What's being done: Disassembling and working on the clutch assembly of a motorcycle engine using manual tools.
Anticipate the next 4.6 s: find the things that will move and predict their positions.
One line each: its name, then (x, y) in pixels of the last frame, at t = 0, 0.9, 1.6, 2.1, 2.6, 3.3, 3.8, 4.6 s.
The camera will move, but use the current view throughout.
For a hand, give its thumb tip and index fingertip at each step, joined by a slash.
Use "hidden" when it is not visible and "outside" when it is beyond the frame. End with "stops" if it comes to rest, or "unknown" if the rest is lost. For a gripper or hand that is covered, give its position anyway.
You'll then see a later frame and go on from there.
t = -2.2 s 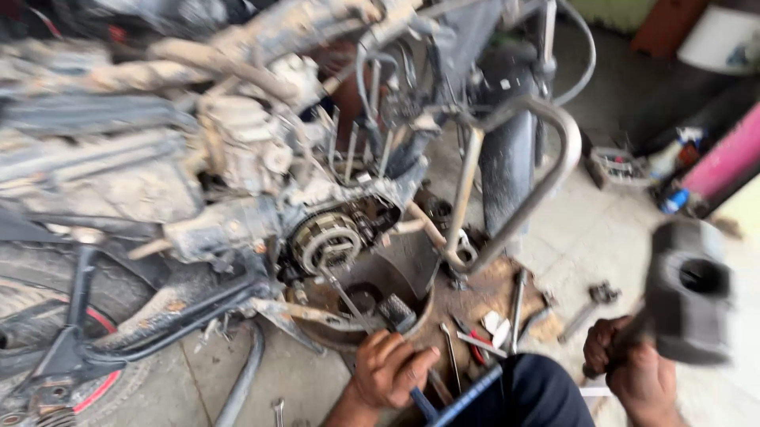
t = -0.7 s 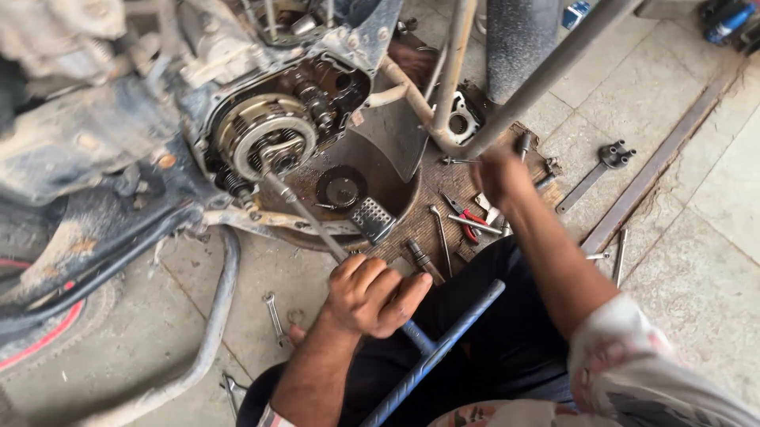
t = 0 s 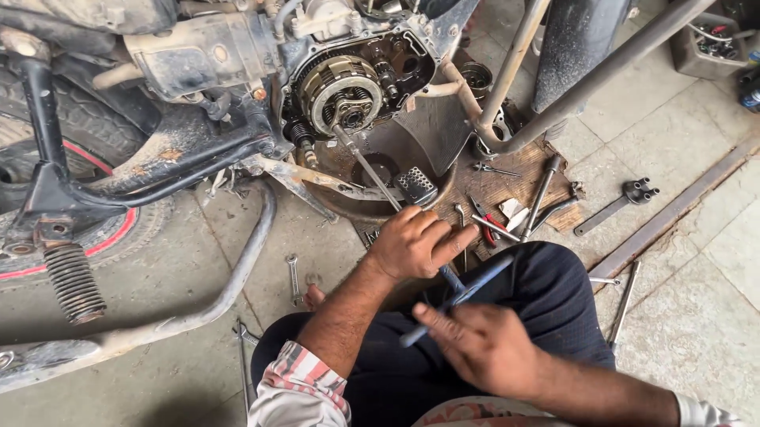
T-handle socket wrench with blue grip: (413, 228) (417, 225) (434, 232) (435, 231) (436, 225) (426, 220) stops
left hand: (461, 250)/(475, 229) (445, 218)/(459, 203) (465, 228)/(477, 210) (458, 224)/(475, 204) (461, 222)/(477, 203) (477, 249)/(497, 226) (472, 240)/(496, 221) (467, 231)/(489, 207)
right hand: (440, 337)/(423, 305) (490, 318)/(502, 269) (476, 349)/(467, 281) (477, 308)/(470, 265) (485, 293)/(467, 270) (484, 292)/(490, 263) (486, 309)/(505, 273) (491, 285)/(468, 270)

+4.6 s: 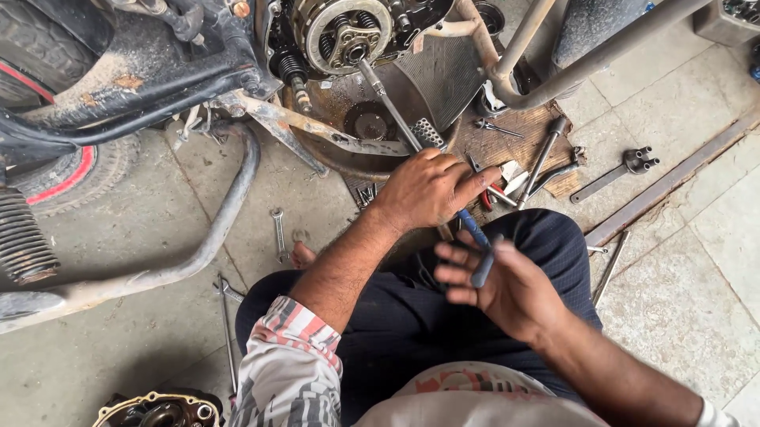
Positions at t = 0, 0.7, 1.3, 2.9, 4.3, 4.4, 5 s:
T-handle socket wrench with blue grip: (435, 176) (439, 180) (455, 201) (447, 203) (433, 167) (430, 170) (420, 172)
left hand: (473, 189)/(501, 164) (461, 187)/(489, 158) outside outside (469, 196)/(487, 175) (463, 191)/(486, 174) (455, 172)/(483, 152)
right hand: (493, 248)/(468, 231) (481, 271)/(485, 204) (466, 245)/(444, 207) (465, 264)/(439, 209) (497, 222)/(499, 208) (381, 303)/(389, 293) (517, 275)/(469, 230)

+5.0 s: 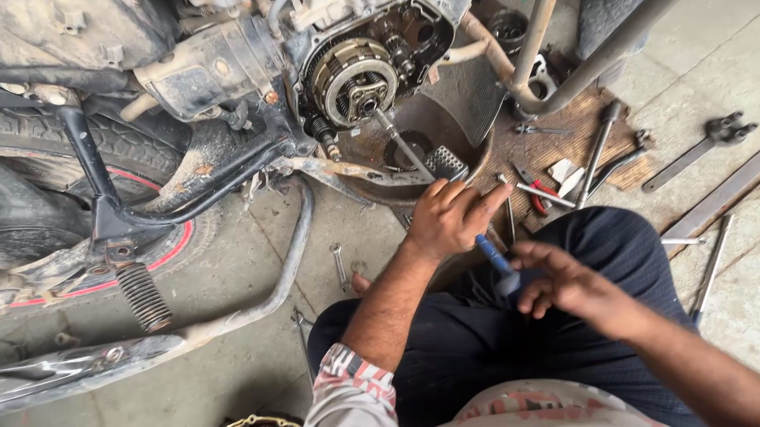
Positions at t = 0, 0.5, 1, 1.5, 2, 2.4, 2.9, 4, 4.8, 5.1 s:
T-handle socket wrench with blue grip: (454, 205) (461, 208) (463, 208) (471, 211) (470, 212) (467, 211) (472, 205) (468, 206) (472, 205) (479, 201)
left hand: (486, 201)/(508, 180) (509, 207)/(515, 181) (502, 224)/(523, 203) (511, 218)/(523, 194) (503, 204)/(524, 187) (500, 199)/(523, 181) (502, 193)/(519, 172) (481, 182)/(492, 157) (538, 232)/(552, 214) (539, 231)/(567, 217)
right hand: (566, 293)/(517, 250) (538, 255)/(536, 247) (478, 345)/(463, 305) (517, 294)/(524, 238) (535, 305)/(536, 263) (507, 345)/(492, 305) (544, 303)/(557, 235) (532, 314)/(527, 288) (540, 306)/(514, 286) (535, 311)/(533, 269)

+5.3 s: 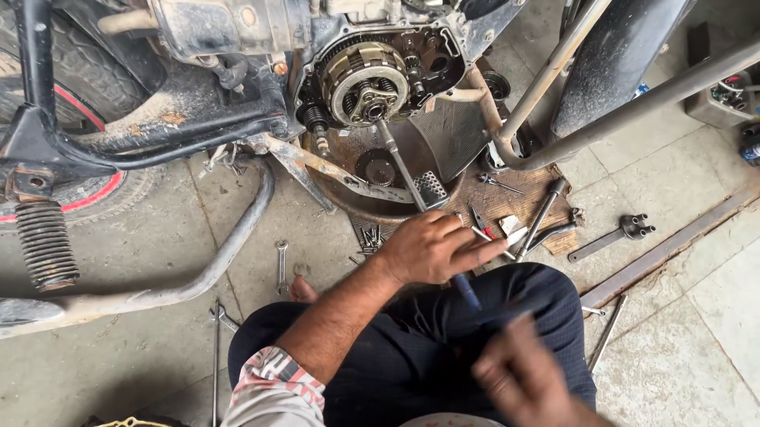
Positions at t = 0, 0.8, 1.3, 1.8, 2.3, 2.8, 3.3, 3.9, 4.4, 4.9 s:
T-handle socket wrench with blue grip: (435, 230) (443, 230) (470, 228) (471, 207) (457, 206) (466, 205) (466, 216) (456, 209) stops
left hand: (485, 266)/(509, 240) (470, 232)/(498, 212) (501, 234)/(526, 214) (508, 204)/(533, 179) (509, 230)/(527, 214) (507, 220)/(542, 208) (511, 251)/(531, 238) (508, 245)/(534, 214) (500, 224)/(520, 201) (495, 220)/(523, 196)
right hand: (482, 368)/(507, 306) (492, 334)/(517, 277) (547, 299)/(475, 286) (520, 287)/(490, 260) (490, 288)/(497, 249) (541, 290)/(500, 279) (494, 299)/(575, 241) (516, 293)/(531, 251) (520, 286)/(476, 277) (497, 306)/(552, 242)

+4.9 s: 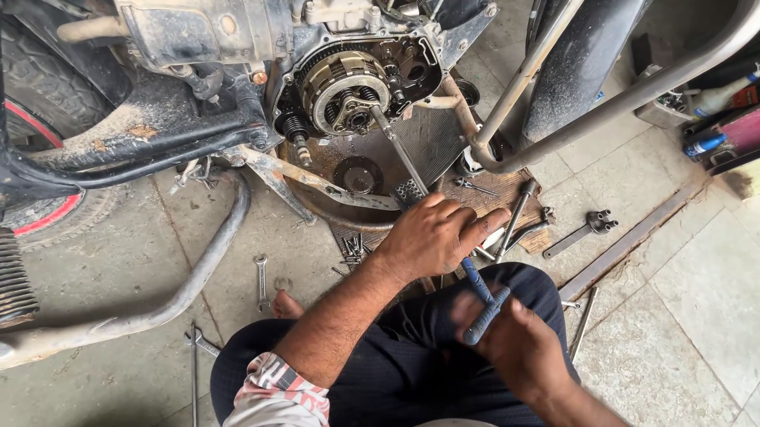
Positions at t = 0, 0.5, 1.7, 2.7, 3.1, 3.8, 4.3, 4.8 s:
T-handle socket wrench with blue grip: (439, 216) (443, 222) (449, 226) (444, 215) (442, 221) (443, 236) (449, 225) (441, 228)
left hand: (478, 229)/(505, 205) (475, 226)/(500, 198) (506, 267)/(513, 228) (479, 227)/(504, 204) (474, 227)/(496, 198) (497, 268)/(514, 255) (508, 286)/(529, 244) (483, 241)/(510, 220)
right hand: (486, 316)/(535, 250) (493, 314)/(561, 259) (445, 347)/(426, 318) (472, 360)/(460, 320) (462, 383)/(448, 321) (485, 334)/(494, 283) (508, 331)/(510, 288) (505, 361)/(519, 298)

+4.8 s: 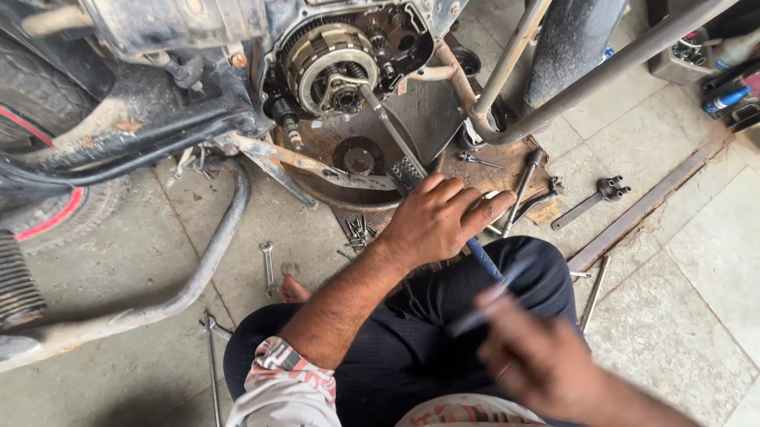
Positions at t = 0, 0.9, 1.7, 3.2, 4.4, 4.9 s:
T-handle socket wrench with blue grip: (442, 202) (440, 208) (433, 204) (431, 204) (421, 209) (425, 214)
left hand: (486, 214)/(514, 191) (478, 214)/(510, 195) (461, 203)/(491, 175) (471, 209)/(497, 188) (449, 190)/(471, 168) (449, 186)/(467, 162)
right hand: (508, 334)/(522, 271) (480, 345)/(495, 263) (490, 310)/(496, 269) (493, 323)/(493, 307) (485, 349)/(495, 300) (464, 383)/(457, 314)

